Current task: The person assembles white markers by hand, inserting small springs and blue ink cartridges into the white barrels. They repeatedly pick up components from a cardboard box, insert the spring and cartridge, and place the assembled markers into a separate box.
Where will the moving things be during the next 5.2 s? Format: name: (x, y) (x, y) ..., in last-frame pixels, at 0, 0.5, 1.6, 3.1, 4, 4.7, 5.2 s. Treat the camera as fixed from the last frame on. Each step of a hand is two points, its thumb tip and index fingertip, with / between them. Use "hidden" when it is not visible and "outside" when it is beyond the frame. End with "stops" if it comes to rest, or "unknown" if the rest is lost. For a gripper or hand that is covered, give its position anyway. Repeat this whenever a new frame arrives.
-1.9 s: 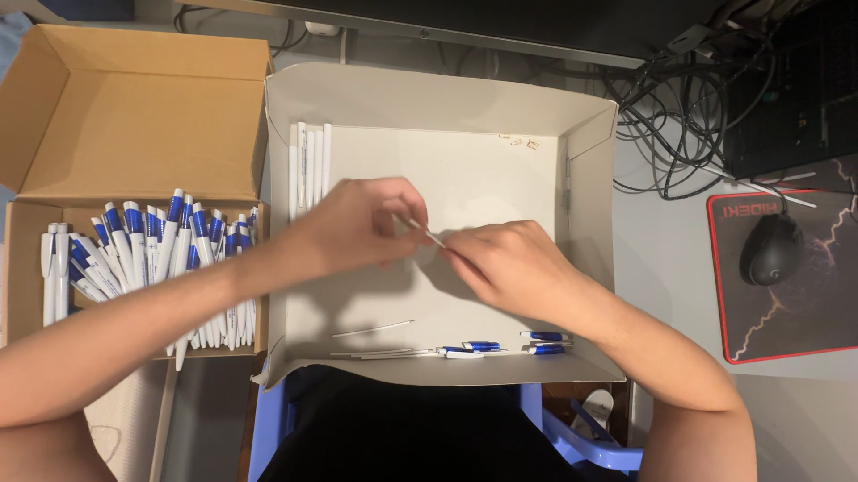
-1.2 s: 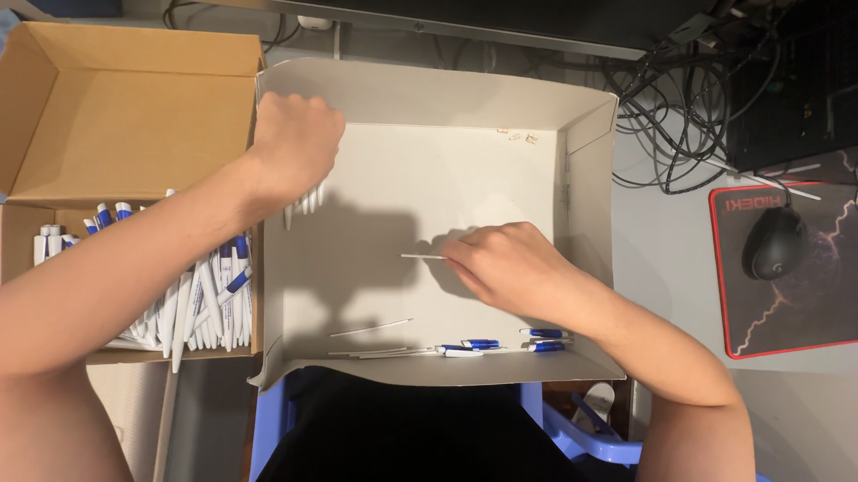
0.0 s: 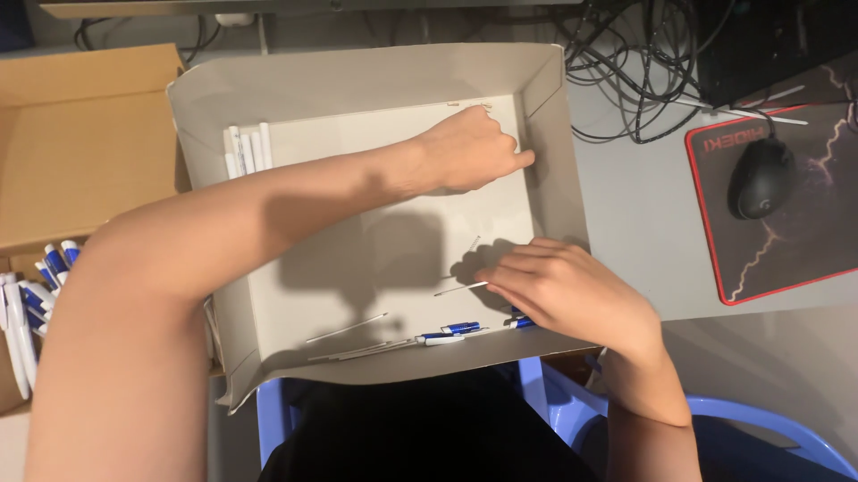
thin white ink refill: (475, 285) (474, 278) (494, 213) (506, 223) (515, 234) (473, 281) (362, 320)
white pen barrel: (267, 154) (267, 154) (267, 154) (267, 154) (270, 182) (317, 291) (285, 338)
small metal spring: hidden hidden (446, 197) (475, 206) (485, 220) (430, 278) (336, 323)
small metal spring: hidden hidden (437, 190) (413, 224) (405, 216) stops
left hand: (488, 159)/(520, 155) (489, 158)/(505, 156) (417, 194)/(423, 201) (398, 208)/(390, 214) (267, 134)/(252, 130) (330, 291)/(330, 283) (322, 338)/(320, 322)
right hand: (489, 283)/(502, 294) (486, 278)/(494, 290) (516, 221)/(502, 217) (493, 214)/(486, 207) (505, 232)/(518, 239) (449, 279)/(448, 281) (355, 328)/(354, 317)

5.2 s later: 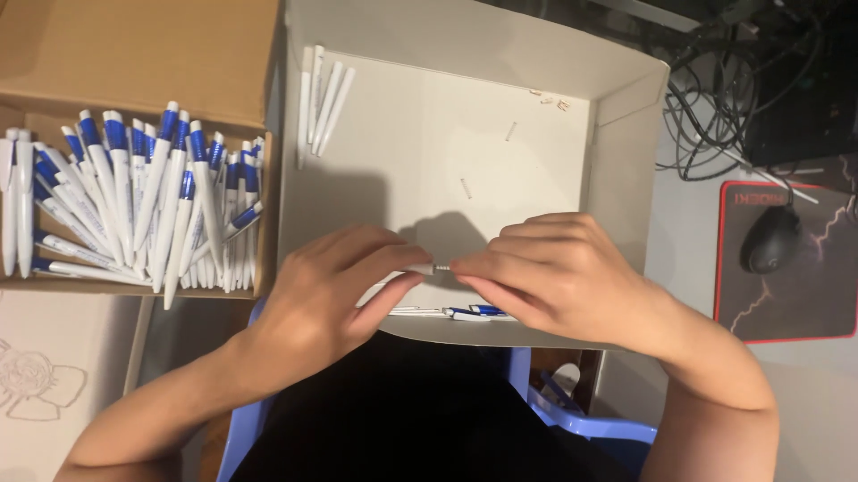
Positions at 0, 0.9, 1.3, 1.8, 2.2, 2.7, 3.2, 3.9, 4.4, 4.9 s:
thin white ink refill: (472, 270) (434, 252) hidden hidden hidden hidden hidden hidden hidden hidden
white pen barrel: (399, 269) (359, 243) (369, 230) (355, 203) (362, 200) (370, 197) (377, 194) (384, 173) (426, 195) (431, 190)
blue and white pen cap: (487, 311) (487, 311) (487, 311) hidden hidden hidden hidden (524, 159) (502, 206) (497, 209)
small gold metal ring: hidden hidden hidden hidden (536, 79) (536, 79) (539, 91) (501, 132) (461, 207) (459, 209)
left hand: (419, 280)/(422, 264) (392, 274)/(399, 244) (382, 263)/(392, 229) (373, 237)/(390, 199) (368, 230)/(392, 209) (374, 225)/(394, 208) (380, 229)/(392, 211) (407, 227)/(407, 205) (442, 244)/(446, 219) (444, 246)/(448, 218)
right hand: (465, 277)/(461, 266) (506, 209)/(482, 208) (473, 303)/(493, 290) (481, 307)/(493, 294) (492, 289)/(494, 292) (566, 112)/(546, 114) (557, 100)/(554, 103) (508, 171)/(493, 166) (466, 211)/(471, 218) (461, 213)/(469, 218)

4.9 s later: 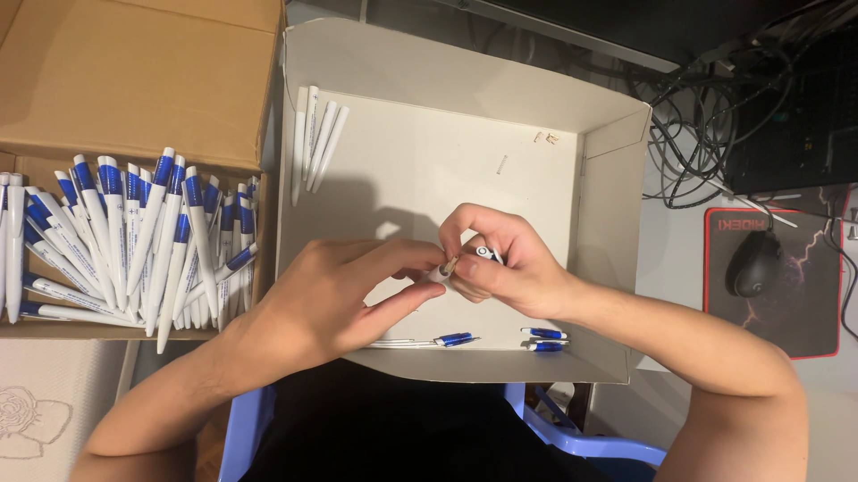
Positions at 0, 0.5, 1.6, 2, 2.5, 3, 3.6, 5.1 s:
white pen barrel: (424, 274) (419, 267) (405, 257) (408, 261) (407, 263) (408, 265) (404, 267) (420, 281)
blue and white pen cap: (487, 253) (499, 233) (495, 254) (477, 258) (471, 265) (467, 267) (466, 271) (480, 288)
left hand: (437, 293)/(440, 266) (428, 284)/(440, 250) (416, 266)/(431, 248) (420, 275)/(436, 254) (417, 281)/(433, 257) (423, 273)/(426, 262) (427, 278)/(429, 264) (436, 293)/(444, 278)
right hand: (453, 259)/(460, 262) (485, 249)/(473, 254) (489, 263)/(483, 244) (475, 268)/(472, 248) (470, 278)/(463, 253) (463, 276)/(459, 252) (463, 294)/(460, 261) (475, 285)/(469, 280)

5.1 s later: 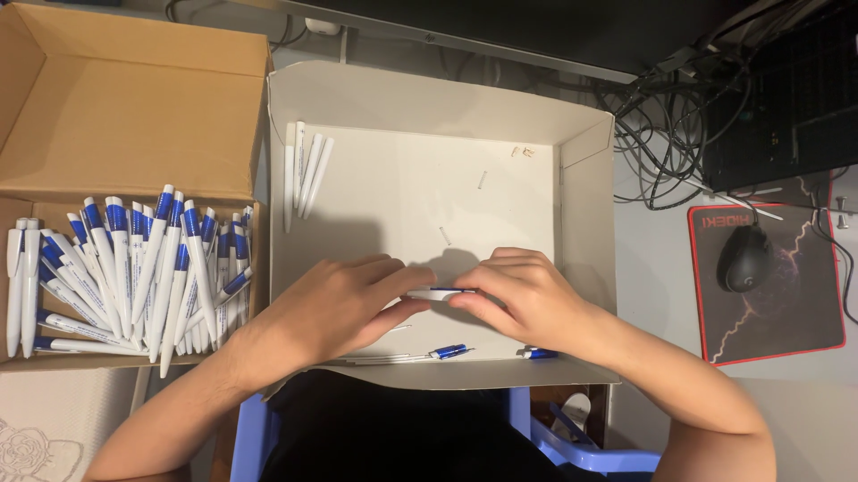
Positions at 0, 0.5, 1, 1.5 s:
right hand: (458, 294)/(452, 290) (452, 302)/(435, 284) (456, 291)/(445, 287) (452, 300)/(447, 284)

